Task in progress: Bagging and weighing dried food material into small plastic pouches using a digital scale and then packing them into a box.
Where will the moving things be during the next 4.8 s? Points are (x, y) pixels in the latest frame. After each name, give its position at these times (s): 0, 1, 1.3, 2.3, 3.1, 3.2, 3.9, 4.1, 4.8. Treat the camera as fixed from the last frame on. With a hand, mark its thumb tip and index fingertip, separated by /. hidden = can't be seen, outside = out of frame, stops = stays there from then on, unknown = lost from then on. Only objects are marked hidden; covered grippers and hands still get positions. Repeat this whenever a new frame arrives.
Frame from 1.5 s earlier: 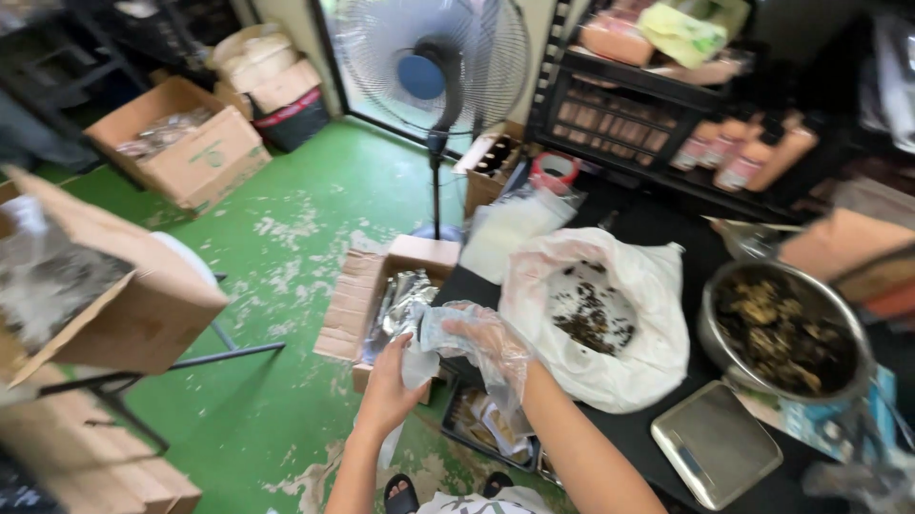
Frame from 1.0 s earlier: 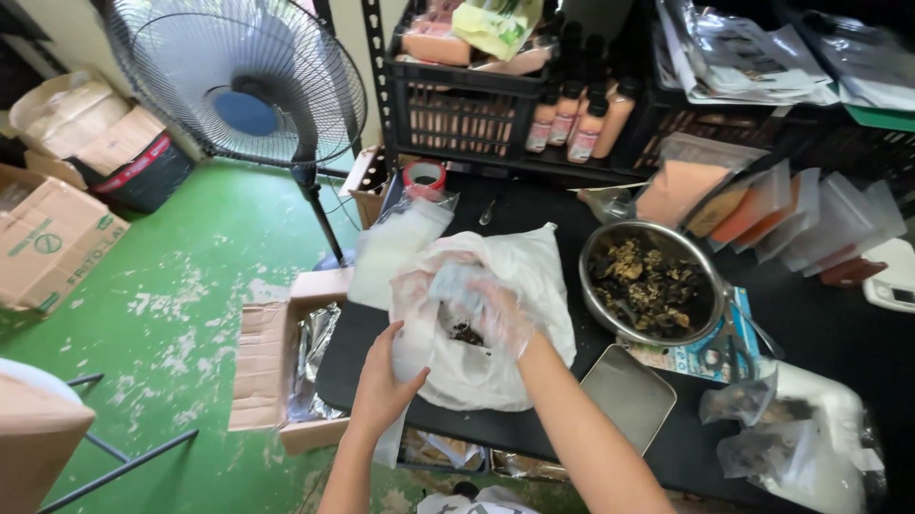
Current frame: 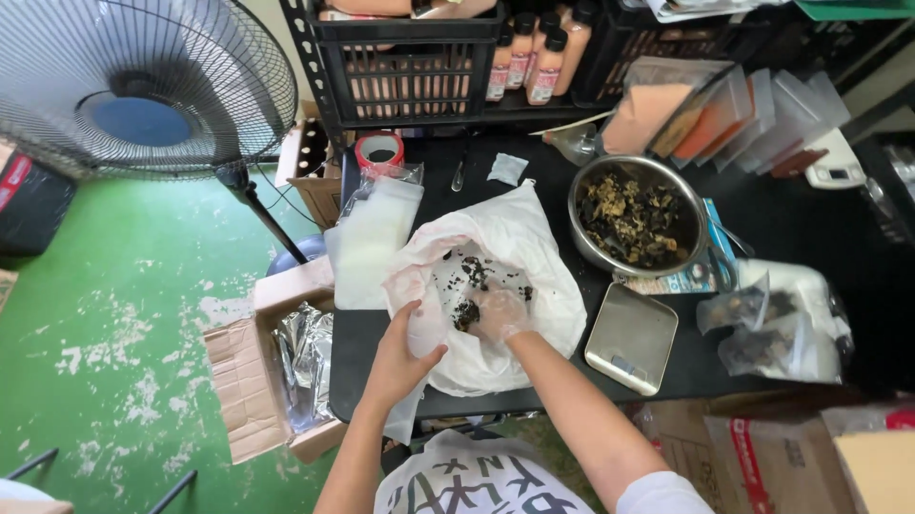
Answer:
clear plastic pouch: (415, 368) (434, 356) (454, 356) (452, 329) (515, 275) (519, 274) (519, 266) (542, 258) (575, 271)
left hand: (445, 348)/(417, 300) (464, 328)/(433, 285) (480, 326)/(439, 294) (486, 304)/(442, 272) (544, 257)/(500, 221) (547, 255)/(502, 218) (528, 235)/(508, 200) (548, 226)/(540, 196) (586, 243)/(558, 220)
right hand: (471, 332)/(470, 297) (485, 270)/(500, 256) (460, 246)/(479, 226) (484, 258)/(474, 248) (530, 206)/(514, 215) (535, 197)/(515, 210) (550, 211)/(542, 193) (610, 219)/(609, 208) (652, 197)/(660, 190)

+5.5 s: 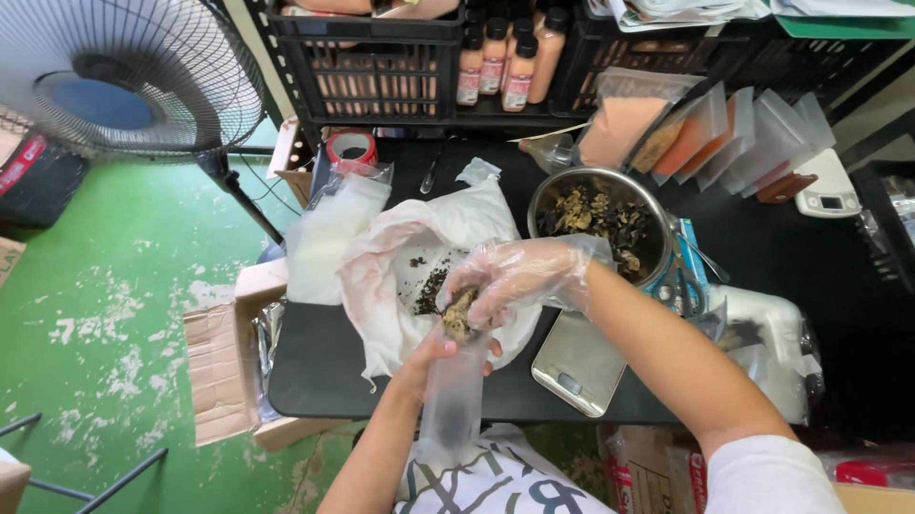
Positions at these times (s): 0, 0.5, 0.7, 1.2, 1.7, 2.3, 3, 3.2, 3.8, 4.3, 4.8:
clear plastic pouch: (452, 400) (445, 419) (435, 422) (357, 467) (317, 487) (310, 338) (398, 335) (396, 329) (395, 316) (392, 303) (383, 291)
clump of dried mushroom: (459, 313) (446, 346) (434, 350) (337, 438) (320, 467) (315, 331) (390, 337) (397, 332) (390, 313) (390, 304) (364, 287)
left hand: (458, 348)/(478, 301) (442, 362)/(474, 324) (422, 359)/(460, 320) (316, 415)/(323, 355) (277, 415)/(297, 393) (292, 343)/(266, 323) (386, 331)/(355, 297) (388, 339)/(354, 297) (362, 310)/(346, 280) (366, 316)/(342, 271) (385, 269)/(379, 258)
right hand: (472, 322)/(445, 316) (468, 350)/(421, 345) (455, 347)/(430, 338) (329, 383)/(335, 399) (306, 454)/(295, 447) (346, 360)/(323, 340) (446, 355)/(401, 317) (436, 350)/(403, 313) (444, 379)/(408, 314) (394, 349)/(391, 299) (387, 369)/(389, 324)

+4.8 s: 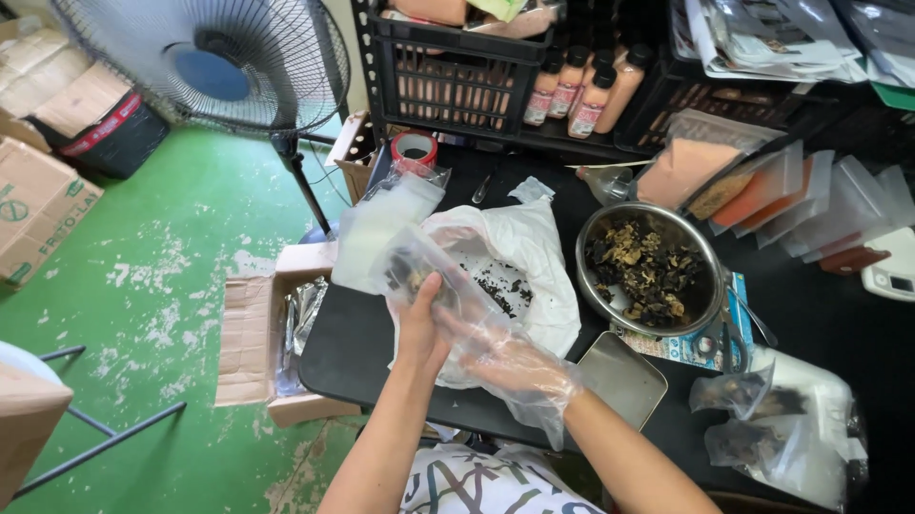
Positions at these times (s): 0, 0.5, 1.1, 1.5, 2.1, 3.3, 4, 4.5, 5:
clear plastic pouch: (436, 290) (460, 275) (472, 260) (500, 259) (494, 259) (461, 264) (440, 254) (452, 243) (654, 308)
clump of dried mushroom: (416, 283) (438, 264) (452, 247) (480, 245) (471, 249) (447, 245) (422, 242) (437, 229) hidden
clump of dried mushroom: hidden hidden hidden (614, 290) (550, 293) (484, 289) (456, 277) (455, 255) hidden
left hand: (439, 270)/(434, 258) (461, 259)/(459, 250) (482, 236)/(476, 239) (506, 237)/(505, 238) (497, 236)/(503, 237) (484, 229)/(460, 236) (446, 239)/(442, 231) (492, 244)/(477, 246) (612, 326)/(610, 333)
right hand: (433, 364)/(437, 322) (470, 333)/(489, 286) (588, 268)/(579, 264) (606, 296)/(605, 279) (562, 291)/(557, 280) (511, 321)/(506, 295) (470, 305)/(465, 271) (474, 306)/(462, 270) (683, 335)/(669, 336)

